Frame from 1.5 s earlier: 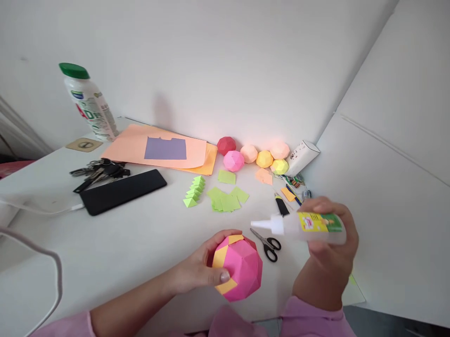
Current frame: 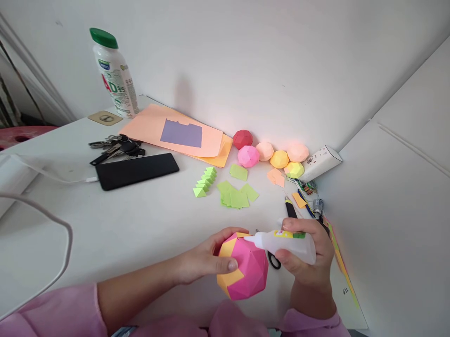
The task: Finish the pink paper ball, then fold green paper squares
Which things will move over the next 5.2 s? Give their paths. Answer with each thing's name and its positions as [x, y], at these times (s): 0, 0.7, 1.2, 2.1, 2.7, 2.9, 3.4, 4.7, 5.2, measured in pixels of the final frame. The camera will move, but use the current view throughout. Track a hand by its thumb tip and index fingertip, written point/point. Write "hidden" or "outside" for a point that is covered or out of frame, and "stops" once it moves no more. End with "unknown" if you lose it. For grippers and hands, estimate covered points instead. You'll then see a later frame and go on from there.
right hand: [275, 248]/[284, 227] [273, 255]/[279, 237] [276, 255]/[281, 242] [275, 256]/[281, 244] [275, 255]/[283, 244] [276, 255]/[285, 247] [278, 253]/[284, 251] [276, 255]/[284, 232] [276, 255]/[283, 231]

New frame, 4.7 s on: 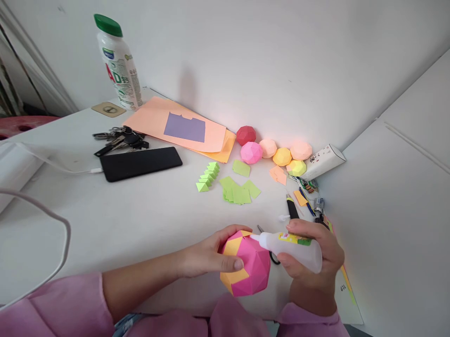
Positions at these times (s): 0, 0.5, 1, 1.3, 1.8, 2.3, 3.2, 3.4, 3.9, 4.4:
pink and yellow paper ball: [245, 263] [245, 264] [245, 265] [245, 265] [243, 253] [241, 238] [240, 238] stops
clear glue bottle: [290, 249] [290, 250] [291, 251] [291, 249] [293, 233] [287, 212] [276, 214] [279, 214] stops
left hand: [244, 265]/[253, 235] [244, 266]/[253, 235] [245, 268]/[252, 236] [244, 267]/[253, 235] [240, 264]/[249, 222] [239, 244]/[243, 210] [235, 259]/[249, 223] [234, 254]/[251, 225] [232, 249]/[244, 232] [232, 243]/[239, 225]
right hand: [278, 253]/[288, 230] [279, 252]/[287, 229] [279, 252]/[287, 238] [281, 252]/[289, 237] [292, 234]/[293, 220] [299, 200]/[283, 200] [264, 213]/[270, 211] [266, 216]/[275, 206] [266, 221]/[271, 210] [305, 216]/[299, 210]

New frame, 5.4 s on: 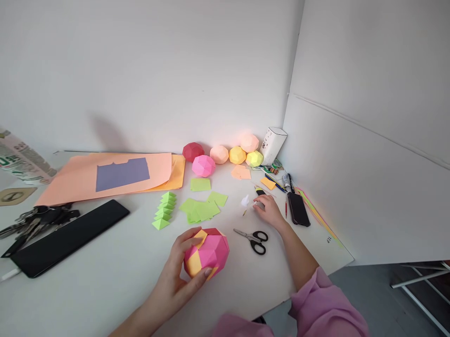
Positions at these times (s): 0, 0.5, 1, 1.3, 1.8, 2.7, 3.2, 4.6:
pink and yellow paper ball: [206, 254] [206, 253] [206, 254] [207, 254] [206, 253] [204, 249] [204, 250] [213, 271]
clear glue bottle: [245, 206] [245, 206] [245, 206] [245, 206] [246, 204] [252, 182] [256, 169] [256, 169]
black-handled scissors: [253, 239] [253, 239] [253, 239] [253, 239] [253, 239] [253, 239] [250, 242] [236, 226]
small clear glue cap: [256, 204] [256, 203] [249, 195] [247, 195] hidden hidden hidden hidden
left hand: [204, 263]/[204, 241] [205, 264]/[204, 241] [205, 265]/[205, 242] [206, 266]/[205, 243] [206, 264]/[205, 241] [205, 262]/[203, 237] [204, 261]/[202, 238] [208, 282]/[212, 250]
right hand: [255, 205]/[253, 204] [259, 201]/[258, 201] [251, 196]/[249, 195] [249, 198]/[247, 198] [245, 209]/[249, 191] unknown

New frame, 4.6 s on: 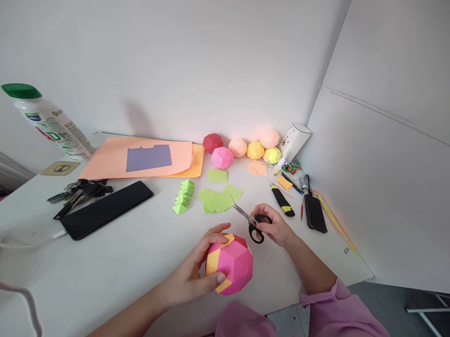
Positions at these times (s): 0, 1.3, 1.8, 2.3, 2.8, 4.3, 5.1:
pink and yellow paper ball: [229, 264] [231, 282] [231, 286] [230, 283] [231, 291] [229, 278] [231, 278]
black-handled scissors: [253, 223] [274, 240] [273, 252] [268, 254] [267, 250] [265, 259] [262, 257]
left hand: [224, 274]/[228, 243] [225, 292]/[236, 259] [226, 295]/[237, 262] [228, 300]/[241, 263] [228, 303]/[242, 267] [231, 289]/[240, 270] [231, 288]/[240, 269]
right hand: [254, 224]/[255, 215] [275, 247]/[287, 240] [271, 266]/[285, 267] [264, 264]/[277, 267] [266, 260]/[277, 257] [271, 251]/[280, 251] [266, 243]/[274, 243]

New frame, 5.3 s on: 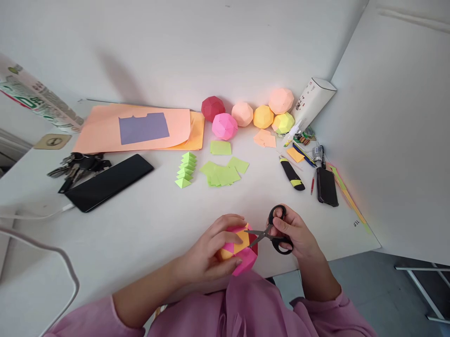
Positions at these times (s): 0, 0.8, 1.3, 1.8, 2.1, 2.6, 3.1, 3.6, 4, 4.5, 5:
pink and yellow paper ball: [238, 249] [243, 240] [244, 239] [244, 239] [245, 238] [245, 240] [245, 240] [247, 241] [247, 242] [247, 241] [243, 230]
black-handled scissors: [269, 233] [288, 192] stops
left hand: [238, 257]/[245, 246] [237, 256]/[249, 225] [245, 260]/[251, 222] [242, 257]/[249, 228] [241, 255]/[246, 234] [242, 257]/[251, 229] unknown
right hand: [272, 216]/[278, 218] [273, 229]/[277, 213] [250, 244]/[251, 218] [251, 246]/[253, 219] [251, 247]/[252, 219] [257, 244]/[254, 217] [257, 244]/[254, 217] [258, 245]/[253, 224] [259, 246]/[250, 228] [261, 249]/[260, 216] [260, 235]/[255, 213]

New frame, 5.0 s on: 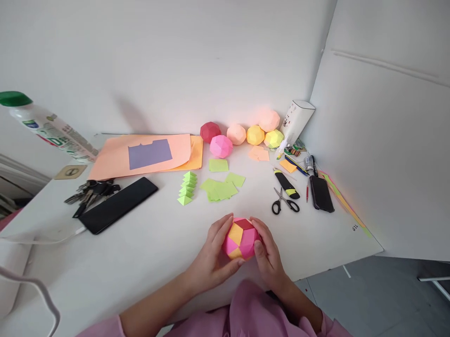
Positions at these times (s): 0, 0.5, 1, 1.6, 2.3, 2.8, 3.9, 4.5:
pink and yellow paper ball: [241, 240] [237, 244] [239, 236] [229, 215] [225, 216] [225, 226] [210, 207] [211, 207]
left hand: [242, 258]/[236, 219] [241, 262]/[236, 221] [239, 260]/[227, 209] [216, 221]/[218, 197] [208, 212]/[213, 199] [216, 248]/[217, 200] [193, 205]/[213, 196] [194, 204]/[214, 195]
right hand: [258, 243]/[252, 222] [231, 260]/[238, 218] [237, 249]/[235, 212] [244, 198]/[228, 201] [242, 198]/[228, 207] [239, 203]/[224, 215] [250, 207]/[243, 213] [244, 217]/[244, 211]

